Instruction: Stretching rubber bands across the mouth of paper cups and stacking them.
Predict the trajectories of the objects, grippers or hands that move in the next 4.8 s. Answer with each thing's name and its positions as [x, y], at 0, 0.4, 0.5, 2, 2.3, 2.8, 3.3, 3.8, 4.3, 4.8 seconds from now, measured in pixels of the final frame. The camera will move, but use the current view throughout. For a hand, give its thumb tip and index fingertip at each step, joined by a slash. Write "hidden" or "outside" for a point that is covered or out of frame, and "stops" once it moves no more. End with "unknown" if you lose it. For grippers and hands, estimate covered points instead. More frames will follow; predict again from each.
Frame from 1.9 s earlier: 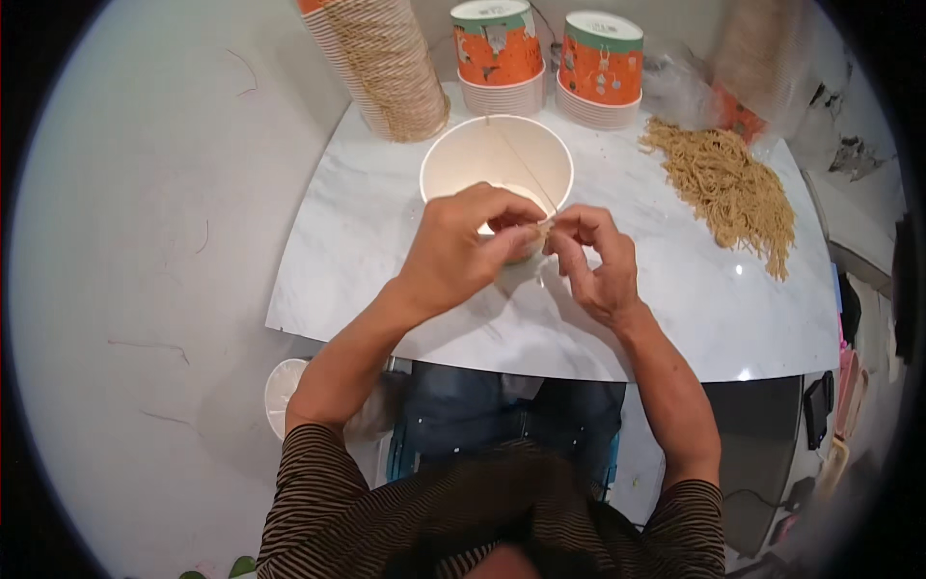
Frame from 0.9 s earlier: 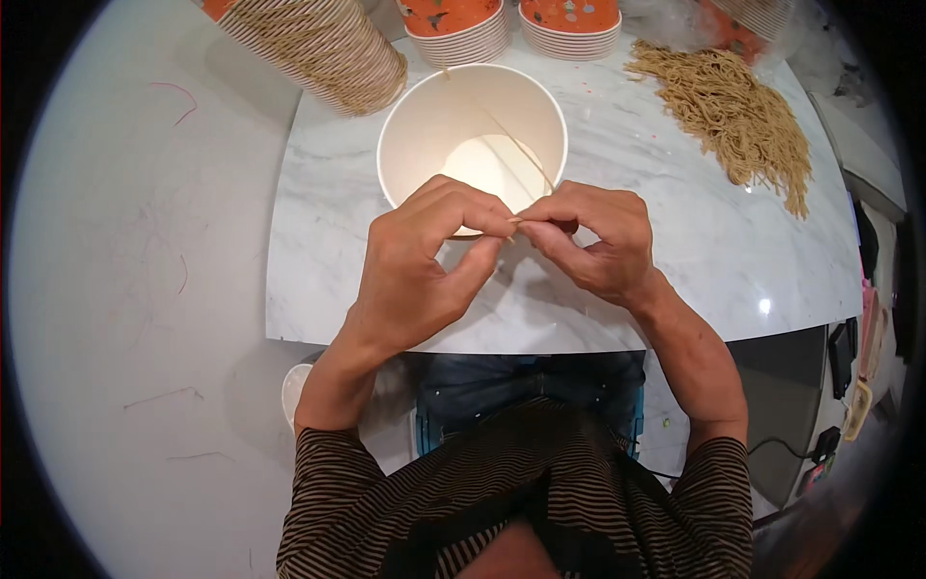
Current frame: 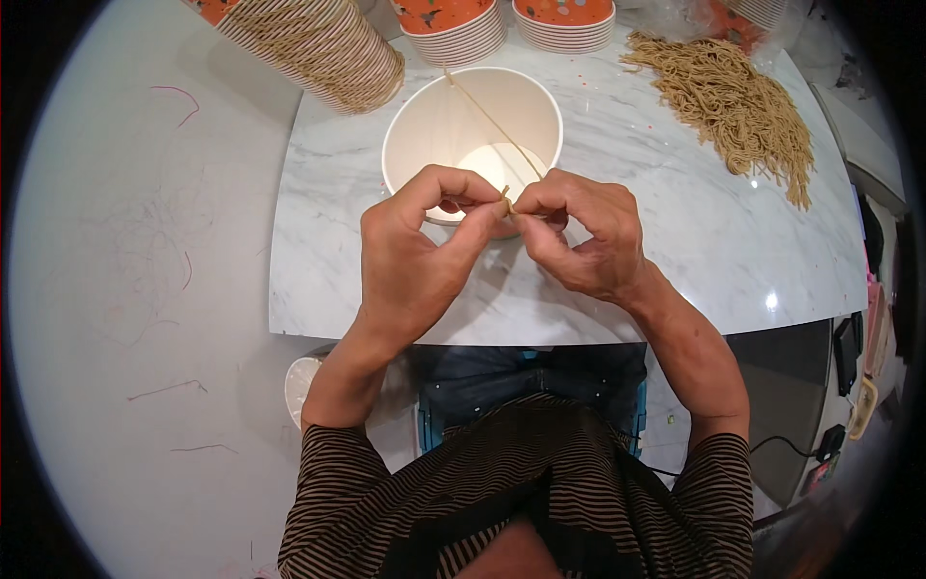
left hand: [495, 210]/[482, 185] [491, 205]/[486, 194] [491, 204]/[488, 195] [503, 194]/[501, 195] [512, 186]/[507, 189] [515, 185]/[512, 187] [511, 184]/[513, 176] [520, 188]/[515, 190] [515, 181]/[508, 189] [516, 183]/[507, 190]
right hand: [527, 219]/[526, 210] [522, 215]/[525, 207] [522, 214]/[525, 207] [542, 200]/[528, 189] [542, 194]/[532, 185] [545, 186]/[535, 183] [547, 175]/[540, 182] [550, 171]/[540, 182] [549, 184]/[537, 146] [544, 183]/[540, 172]

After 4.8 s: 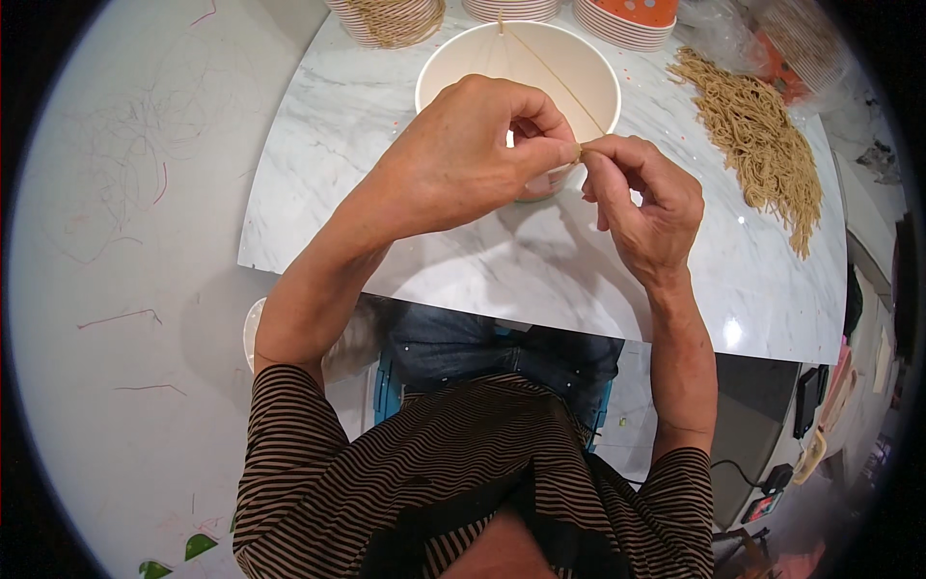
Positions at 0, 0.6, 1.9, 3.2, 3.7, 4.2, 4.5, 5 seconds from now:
orange and green paper cup with white interior: [521, 103] [519, 103] [530, 109] [608, 118] [613, 119] [616, 116] [602, 194] [573, 126]
tan string band: [564, 88] [567, 89] [586, 101] [676, 117] [682, 138] [686, 140] [640, 184] hidden
left hand: [566, 151]/[549, 156] [541, 143]/[534, 147] [587, 167]/[582, 163] [602, 197]/[626, 193] [605, 190]/[637, 169] [608, 188]/[640, 171] [568, 161]/[595, 135] [440, 44]/[452, 37]
right hand: [586, 161]/[585, 148] [592, 163]/[593, 158] [645, 140]/[631, 124] [687, 197]/[683, 192] [660, 243]/[649, 218] [643, 245]/[626, 203] [639, 268]/[678, 184] [652, 183]/[663, 113]

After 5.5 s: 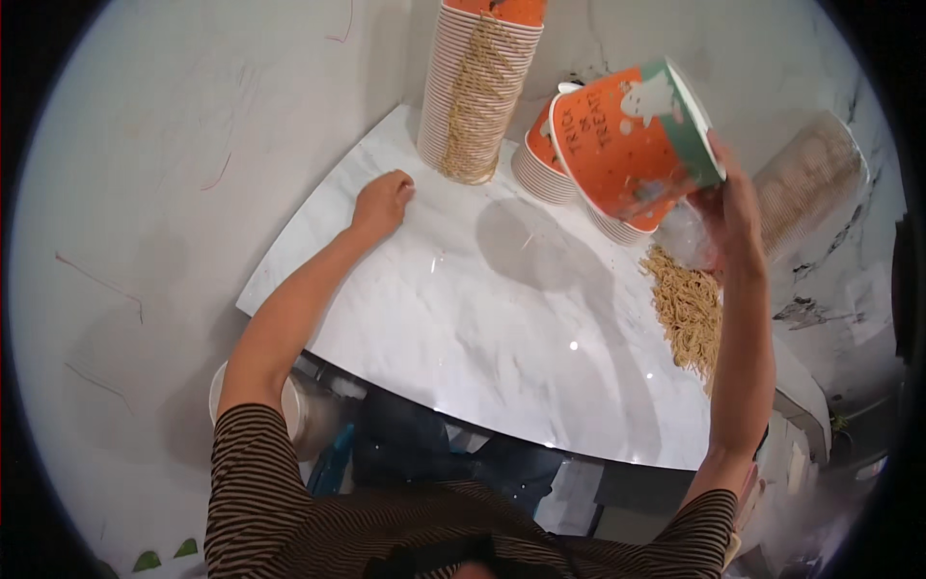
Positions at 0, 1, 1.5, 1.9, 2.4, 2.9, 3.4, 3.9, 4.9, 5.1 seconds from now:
orange and green paper cup with white interior: [634, 142] outside outside outside stops
tan string band: hidden hidden outside outside outside [529, 34] hidden hidden hidden hidden
left hand: [409, 189]/[407, 186] [420, 206]/[418, 197] [419, 206]/[418, 196] [419, 207]/[418, 197] [426, 205]/[423, 198] [420, 204]/[419, 197] [405, 194]/[407, 196] [388, 176]/[390, 178] [388, 167]/[385, 168] [389, 166]/[386, 166]
right hand: [715, 133]/[689, 141] outside outside outside outside [559, 38]/[556, 43] [481, 206]/[474, 210] [322, 481]/[304, 463] [633, 468]/[635, 463] [738, 475]/[746, 468]

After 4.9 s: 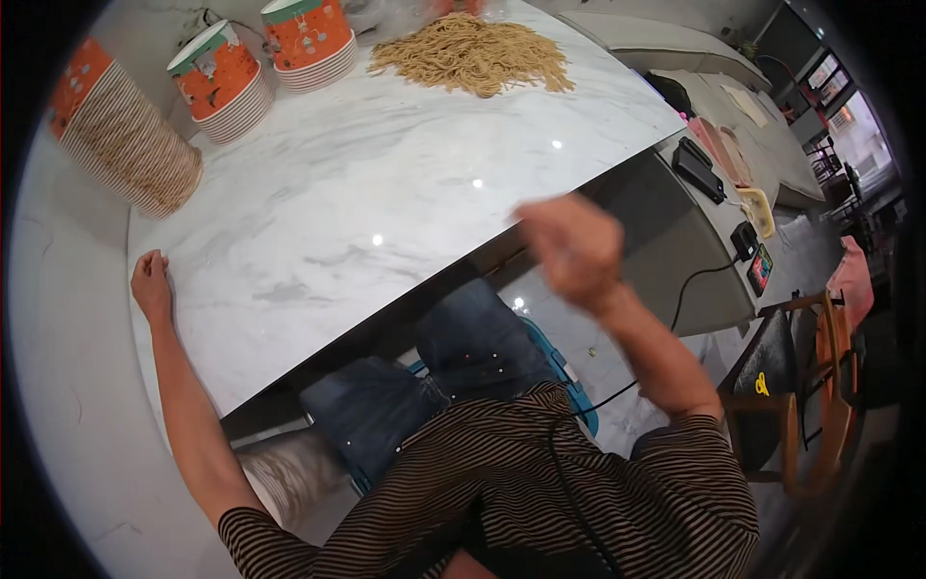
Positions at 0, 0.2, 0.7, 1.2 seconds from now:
small black device: [699, 156] [700, 159] [701, 163] [739, 146]
left hand: [156, 251]/[159, 253] [155, 250]/[157, 252] [151, 271]/[152, 272] [156, 268]/[154, 270]
right hand: [533, 220]/[524, 213] [687, 131]/[687, 119] [701, 155]/[706, 145] [741, 133]/[736, 133]

